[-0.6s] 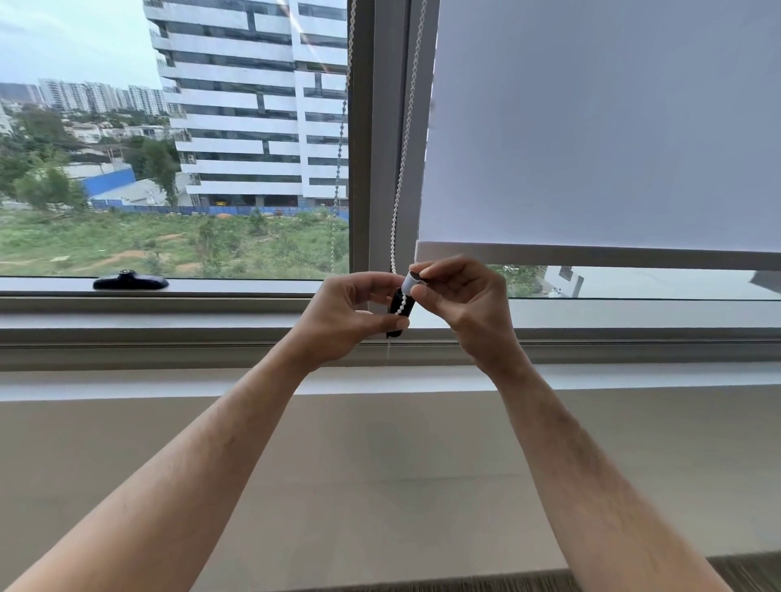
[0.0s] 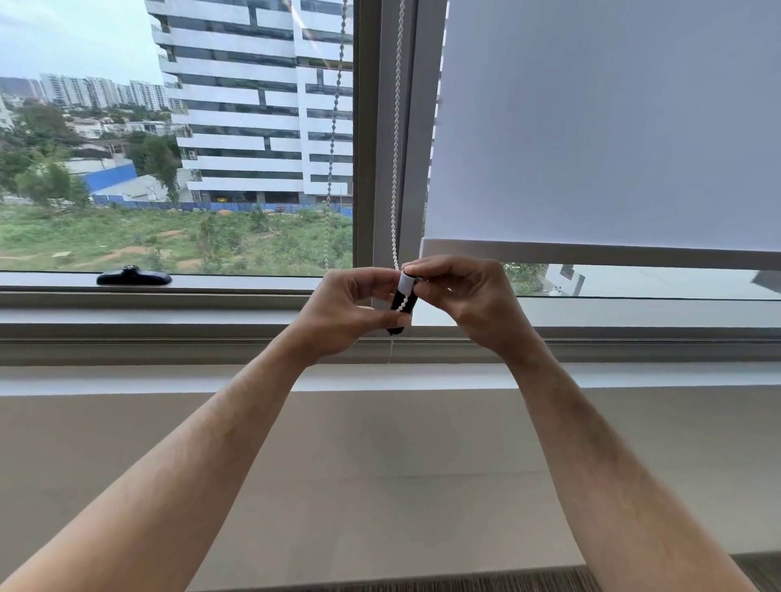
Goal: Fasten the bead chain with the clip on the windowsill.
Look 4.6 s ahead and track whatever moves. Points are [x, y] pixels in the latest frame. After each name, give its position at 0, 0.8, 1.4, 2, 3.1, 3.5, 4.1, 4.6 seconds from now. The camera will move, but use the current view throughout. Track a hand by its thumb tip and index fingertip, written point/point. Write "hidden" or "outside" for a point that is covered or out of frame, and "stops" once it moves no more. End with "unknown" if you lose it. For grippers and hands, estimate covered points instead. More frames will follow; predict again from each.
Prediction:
black and silver clip: [402, 302] [394, 296] [400, 290] [400, 292] [396, 358] [384, 381] [373, 375] hidden
white bead chain: [395, 195] [385, 191] [413, 192] [422, 194] [416, 222] [399, 229] [403, 230] [404, 225]
left hand: [406, 323]/[410, 284] [400, 308]/[405, 273] [403, 309]/[389, 287] [403, 313]/[389, 288] [359, 304]/[344, 282] [370, 326]/[371, 324] [371, 330]/[367, 319] [330, 360]/[321, 340]
right hand: [415, 291]/[409, 271] [409, 279]/[402, 269] [407, 283]/[414, 277] [400, 286]/[420, 271] [390, 358]/[386, 352] [376, 379]/[377, 373] [368, 375]/[372, 360] [354, 381]/[380, 345]

